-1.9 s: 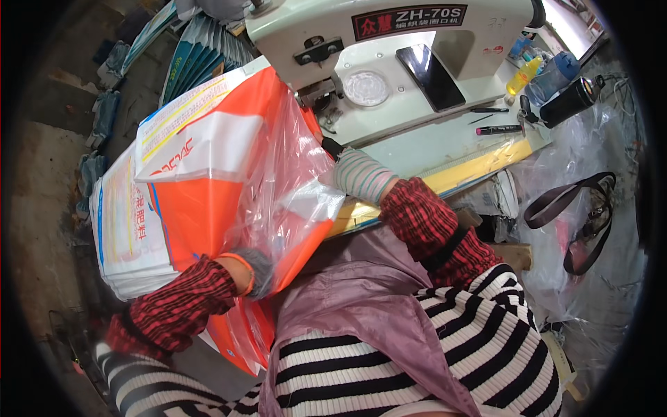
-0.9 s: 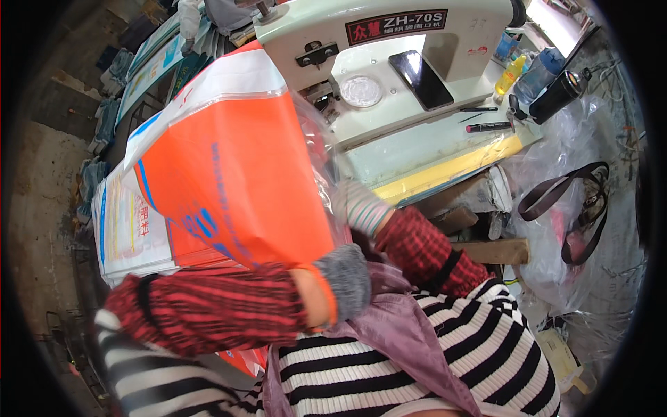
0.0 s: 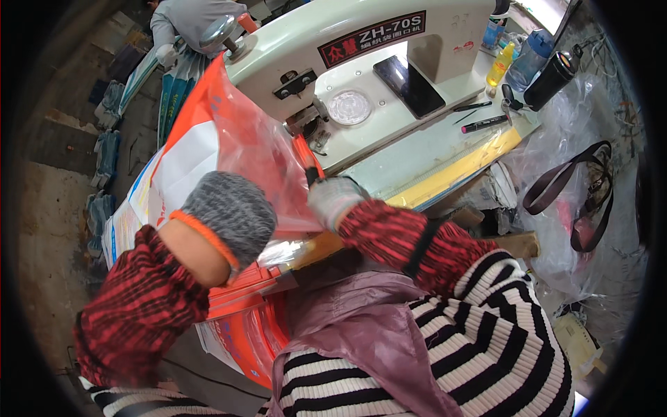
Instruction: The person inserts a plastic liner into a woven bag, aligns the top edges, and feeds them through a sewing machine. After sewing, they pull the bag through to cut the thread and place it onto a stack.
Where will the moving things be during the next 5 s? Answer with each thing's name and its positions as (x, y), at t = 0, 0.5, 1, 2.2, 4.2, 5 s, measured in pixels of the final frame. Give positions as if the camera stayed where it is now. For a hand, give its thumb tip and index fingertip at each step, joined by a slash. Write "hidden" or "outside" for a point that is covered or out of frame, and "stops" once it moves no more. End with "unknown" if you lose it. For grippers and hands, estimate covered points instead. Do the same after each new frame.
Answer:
orange and white woven bag with clear liner: (224, 156) (216, 181) (235, 173) (219, 208) (195, 191) (184, 248)
left hand: (330, 265)/(324, 260) (283, 284)/(284, 282) (342, 254)/(338, 251) (316, 229)/(298, 209) (182, 287)/(189, 289) (187, 296)/(190, 291)
right hand: (327, 200)/(329, 193) (325, 209)/(329, 204) (339, 231)/(342, 230) (341, 249)/(343, 235) (321, 208)/(323, 203) (281, 311)/(270, 300)

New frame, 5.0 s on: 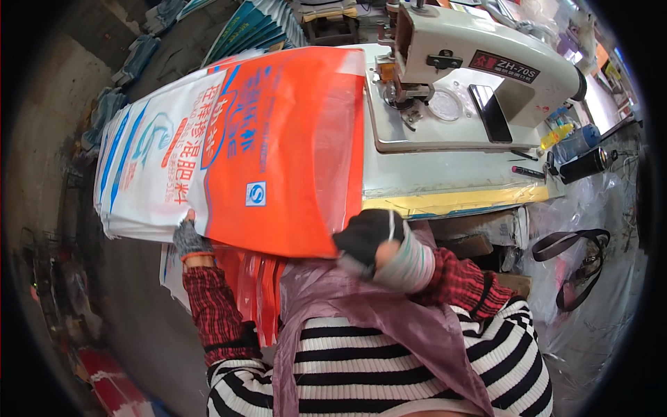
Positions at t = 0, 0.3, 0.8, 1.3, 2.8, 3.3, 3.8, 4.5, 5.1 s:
orange and white woven bag with clear liner: (229, 151) (226, 159) (223, 178) (218, 198) (197, 271) stops
orange and white woven bag with clear liner: (228, 92) (228, 92) (228, 92) (228, 92) (228, 92) (239, 107) (233, 109) (256, 179) (226, 200)
left hand: (188, 211)/(192, 208) (166, 233)/(181, 215) (241, 276)/(254, 270) (238, 309)/(245, 301) (220, 180)/(218, 183) (325, 129)/(317, 129) (254, 127)/(249, 132) (200, 250)/(197, 251) (192, 275)/(191, 270)
right hand: (343, 254)/(337, 237) (335, 311)/(337, 299) (296, 265)/(286, 240) (355, 190)/(370, 180) (294, 239)/(296, 241) (343, 173)/(338, 172) (334, 137)/(340, 149) (346, 133)/(336, 130) (315, 224)/(313, 217)

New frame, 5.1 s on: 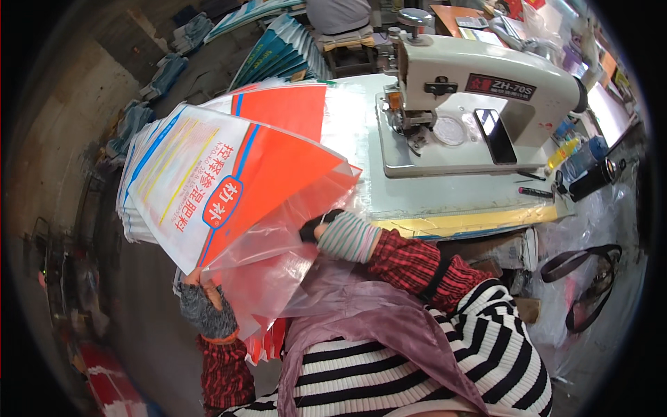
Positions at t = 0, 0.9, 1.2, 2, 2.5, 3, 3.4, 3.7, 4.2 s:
orange and white woven bag with clear liner: (235, 198) (215, 236) (200, 228) (283, 175) (311, 153) (330, 143) (316, 155) (315, 158) (325, 146)
left hand: (202, 274)/(202, 270) (264, 264)/(250, 252) (178, 300)/(175, 292) (242, 85)/(246, 89) (422, 135)/(413, 135) (308, 256)/(301, 250) (385, 224)/(389, 208) (359, 248)/(359, 231) (397, 302)/(410, 295)
right hand: (320, 241)/(319, 235) (317, 225)/(309, 221) (328, 233)/(310, 227) (366, 266)/(360, 258) (434, 297)/(433, 291) (414, 185)/(418, 185) (407, 202)/(408, 197) (401, 207)/(402, 205) (393, 212)/(392, 211)

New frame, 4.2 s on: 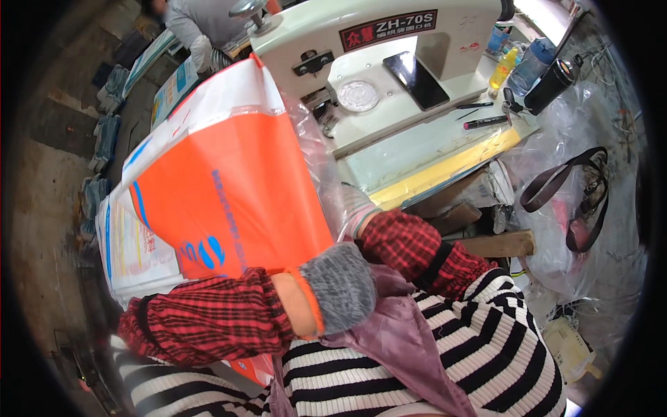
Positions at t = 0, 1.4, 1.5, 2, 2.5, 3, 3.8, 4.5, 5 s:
orange and white woven bag with clear liner: (229, 177) (220, 152) (224, 157) (225, 126) (215, 148) (223, 172) (222, 190) (216, 195) (217, 198)
left hand: (346, 308)/(358, 296) (284, 258)/(266, 246) (286, 258)/(266, 249) (345, 259)/(339, 260) (303, 242)/(305, 233) (364, 271)/(361, 261) (299, 203)/(305, 208) (326, 214)/(320, 199) (332, 209)/(329, 197)
right hand: (330, 205)/(331, 202) (325, 186)/(328, 181) (322, 186)/(326, 182) (317, 169)/(326, 169) (329, 192)/(328, 169) (334, 215)/(337, 212) (337, 220)/(335, 203) (342, 247)/(354, 225) (345, 230)/(337, 214)

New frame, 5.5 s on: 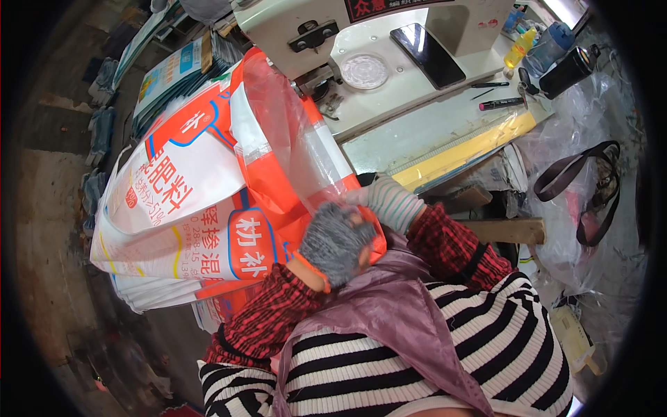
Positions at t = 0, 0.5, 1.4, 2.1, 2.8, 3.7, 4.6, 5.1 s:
orange and white woven bag with clear liner: (224, 188) (200, 146) (132, 198) (153, 254) (180, 249) (196, 244) (182, 303) (227, 349)
left hand: (368, 245)/(363, 236) (348, 197)/(346, 193) (227, 218)/(239, 211) (191, 270)/(193, 259) (250, 299)/(256, 290) (249, 325)/(251, 321) (259, 365)/(264, 362) (306, 384)/(308, 387)
right hand: (346, 206)/(356, 194) (342, 181)/(341, 171) (253, 128)/(257, 115) (280, 296)/(266, 289) (280, 339)/(273, 320) (282, 145)/(280, 136) (294, 255)/(300, 235) (265, 302)/(263, 291)

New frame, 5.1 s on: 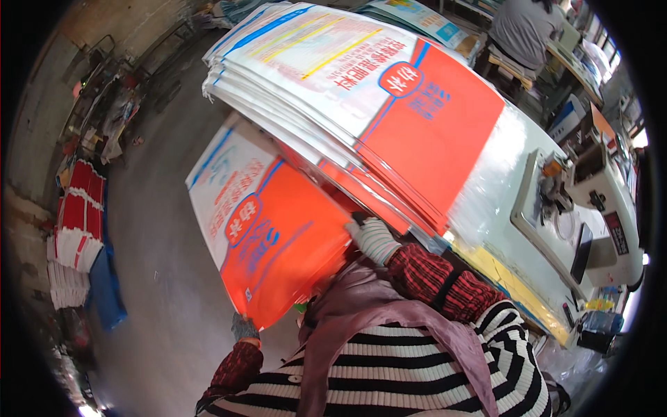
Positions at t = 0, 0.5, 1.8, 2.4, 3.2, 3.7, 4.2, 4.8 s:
orange and white woven bag with clear liner: (266, 224) (285, 204) (304, 195) stops
orange and white woven bag with clear liner: (386, 104) (386, 104) (372, 100) (381, 93) (379, 126) (376, 131) (342, 131) (332, 129)
left hand: (247, 313)/(244, 316) (268, 287)/(264, 290) (480, 178)/(474, 163) (445, 125)/(441, 127) (357, 191)/(348, 193) (331, 222)/(336, 217) (386, 268)/(395, 248) (263, 235)/(268, 210)
right hand: (348, 236)/(353, 227) (375, 219)/(374, 223) (446, 251)/(440, 256) (487, 181)/(483, 184) (537, 184)/(550, 183) (512, 181)/(514, 178) (471, 190)/(471, 185) (458, 229)/(453, 217)

